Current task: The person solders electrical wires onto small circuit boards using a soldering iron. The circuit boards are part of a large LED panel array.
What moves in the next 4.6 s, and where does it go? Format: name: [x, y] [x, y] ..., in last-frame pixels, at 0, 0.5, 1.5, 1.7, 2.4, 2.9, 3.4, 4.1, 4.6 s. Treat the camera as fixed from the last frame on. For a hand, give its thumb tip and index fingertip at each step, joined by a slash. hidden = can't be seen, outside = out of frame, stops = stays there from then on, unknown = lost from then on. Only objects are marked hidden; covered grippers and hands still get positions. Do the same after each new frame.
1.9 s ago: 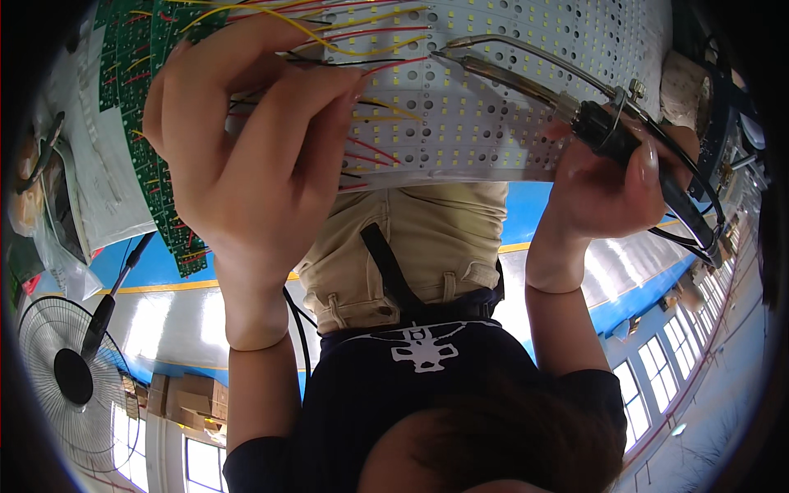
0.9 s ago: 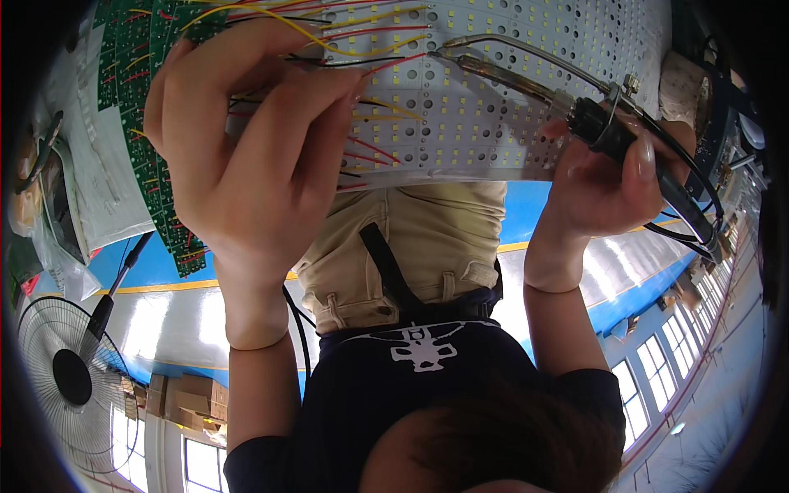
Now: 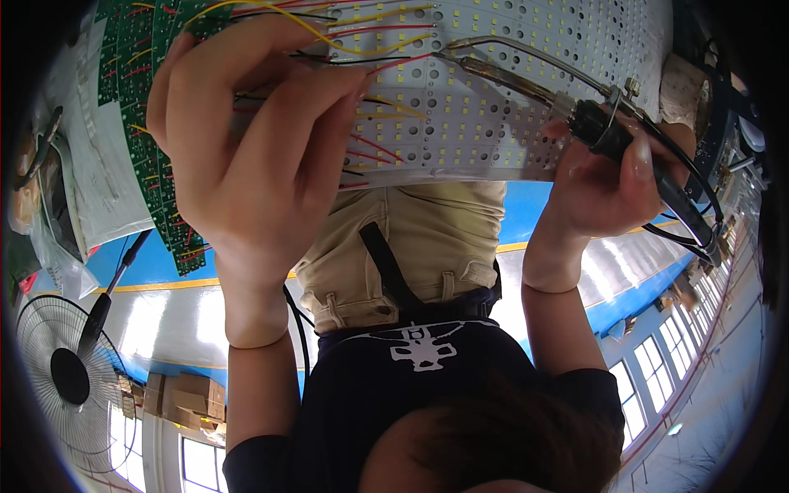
soldering iron with solder feed tube: [594, 126] [594, 126] [596, 127] [593, 126] [610, 111] [606, 108] [603, 105] [599, 109] [593, 108]
red wire: [397, 63] [396, 62] [398, 61] [394, 62] [378, 63] stops
yellow wire: [392, 104] [392, 104] [392, 104] [392, 104] [392, 104] [392, 104] [392, 104] [380, 108] [389, 72]
left hand: [334, 85]/[345, 73] [331, 87]/[346, 72] [340, 83]/[357, 67] [333, 85]/[349, 71] [213, 133]/[202, 109] [187, 103]/[181, 87] [237, 85]/[239, 65] [322, 112]/[317, 97] [337, 92]/[347, 76]
right hand: [595, 144]/[609, 115] [583, 136]/[599, 117] [602, 134]/[614, 119] [604, 133]/[614, 117] [646, 127]/[623, 100] [645, 127]/[621, 96] [646, 126]/[621, 99] [636, 123]/[622, 103] [628, 115]/[619, 114]

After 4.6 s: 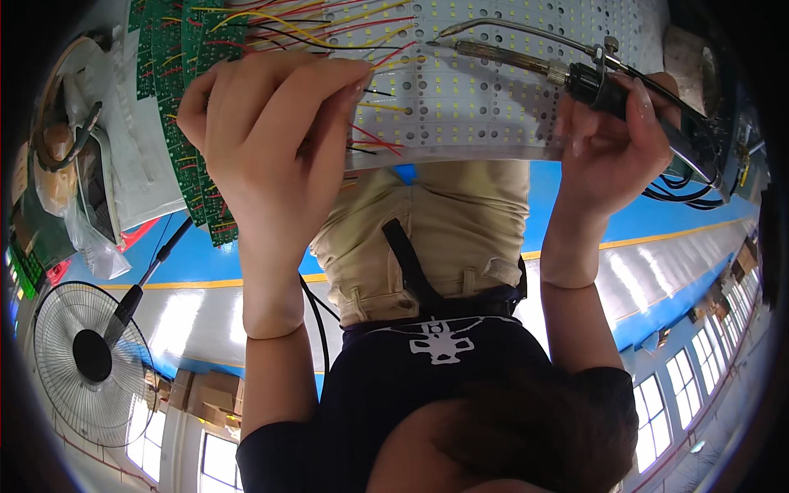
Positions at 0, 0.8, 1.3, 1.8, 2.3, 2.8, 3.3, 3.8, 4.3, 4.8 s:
soldering iron with solder feed tube: [592, 86] [593, 90] [588, 89] [590, 89] [588, 95] [590, 111] [589, 107] [590, 109] [607, 90] [598, 86]
right hand: [627, 88]/[619, 89] [628, 89]/[619, 88] [627, 87]/[618, 89] [626, 88]/[620, 86] [621, 93]/[622, 92] [600, 112]/[617, 99] [620, 111]/[618, 101] [631, 117]/[626, 103] [646, 103]/[615, 86] [640, 98]/[611, 73]

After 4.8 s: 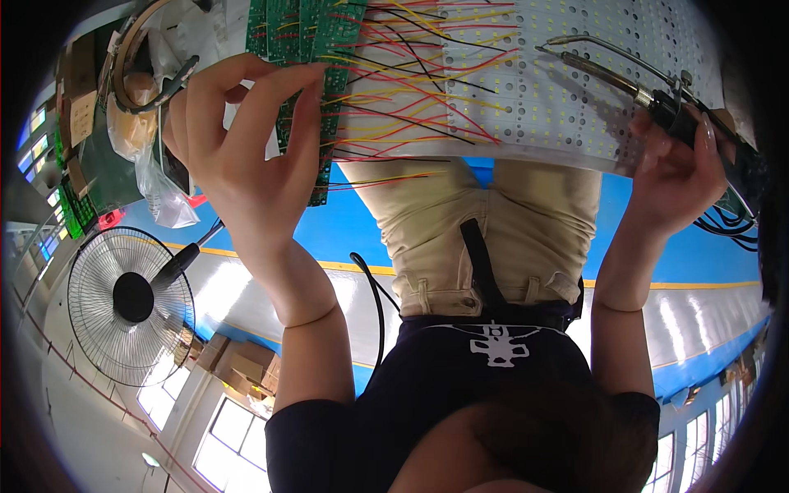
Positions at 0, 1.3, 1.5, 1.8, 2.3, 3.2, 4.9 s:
soldering iron with solder feed tube: [667, 112] [655, 112] [655, 109] [654, 115] [655, 116] [653, 115] [657, 126]
red wire: [469, 121] [492, 97] [498, 84] [494, 76] [499, 75] stops
left hand: [301, 93]/[312, 70] [462, 105]/[477, 80] [455, 94]/[478, 72] [443, 89]/[471, 76] [470, 90]/[500, 74] [464, 93]/[500, 75] [465, 97]/[502, 74]
right hand: [701, 127]/[678, 101] [688, 115]/[676, 114] [690, 116]/[678, 115] [682, 113]/[674, 117] [681, 109]/[676, 115] [680, 109]/[679, 118] [679, 123]/[677, 124]

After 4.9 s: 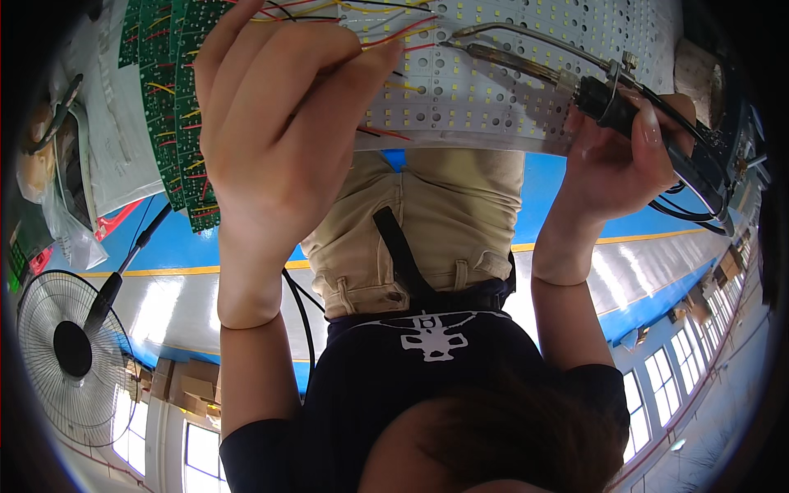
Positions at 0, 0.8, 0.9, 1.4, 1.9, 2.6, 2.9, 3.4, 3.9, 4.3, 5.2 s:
soldering iron with solder feed tube: [600, 101] [615, 91] [612, 88] [605, 86] [599, 86] [599, 89] [598, 89] [598, 90] [599, 92] [598, 91] [602, 97]
yellow wire: [402, 86] [402, 86] [402, 86] [402, 86] [367, 76] [399, 60] [398, 60] [400, 58] [401, 57] [401, 56] [406, 52]
left hand: [366, 77]/[413, 46] [169, 123]/[170, 98] [184, 119]/[185, 97] [269, 96]/[265, 77] [295, 82]/[292, 73] [332, 82]/[344, 68] [338, 82]/[347, 69] [340, 80]/[349, 68] [341, 80]/[353, 66] stops
right hand: [628, 100]/[624, 100] [649, 99]/[626, 78] [648, 99]/[624, 78] [641, 96]/[633, 88] [639, 98]/[621, 80] [636, 87]/[626, 95] [634, 86]/[625, 96] [632, 86]/[625, 98] [635, 87]/[628, 98] [632, 86]/[628, 99] [628, 94]/[629, 98]

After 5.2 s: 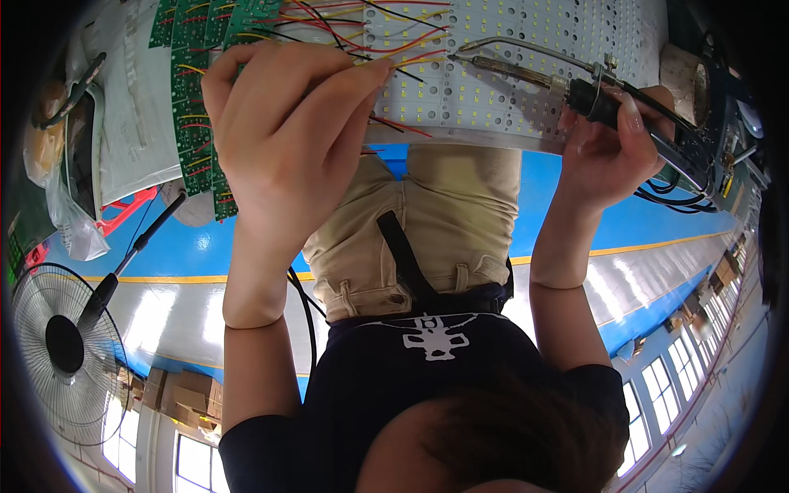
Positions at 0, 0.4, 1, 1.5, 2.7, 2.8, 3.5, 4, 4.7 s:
soldering iron with solder feed tube: [589, 100] [590, 101] [605, 93] [600, 89] [584, 95] [583, 96] [584, 98] [582, 98] [584, 105]
red wire: [402, 124] [402, 124] [402, 124] [402, 124] [403, 78] [404, 78] stops
left hand: [361, 84]/[375, 71] [362, 82]/[378, 68] [260, 92]/[263, 60] [229, 113]/[230, 91] [355, 87]/[354, 81] [355, 87]/[354, 80] [355, 83]/[360, 78] stops
right hand: [612, 95]/[614, 100] [615, 98]/[615, 101] [632, 101]/[616, 88] [637, 101]/[615, 85] [616, 94]/[607, 92] [617, 94]/[607, 93] [618, 95]/[607, 97] [616, 92]/[606, 97] [609, 95]/[609, 101]

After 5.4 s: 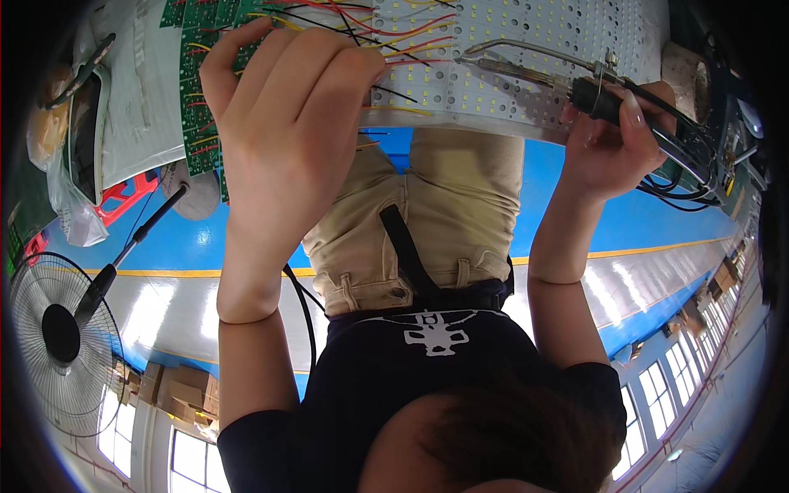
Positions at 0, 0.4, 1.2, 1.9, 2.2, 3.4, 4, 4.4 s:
right hand: [619, 93]/[617, 97] [628, 91]/[626, 92] [624, 85]/[618, 94] [626, 92]/[620, 94] [612, 89]/[613, 76] [593, 90]/[617, 74] [631, 89]/[612, 83] [633, 85]/[618, 89]

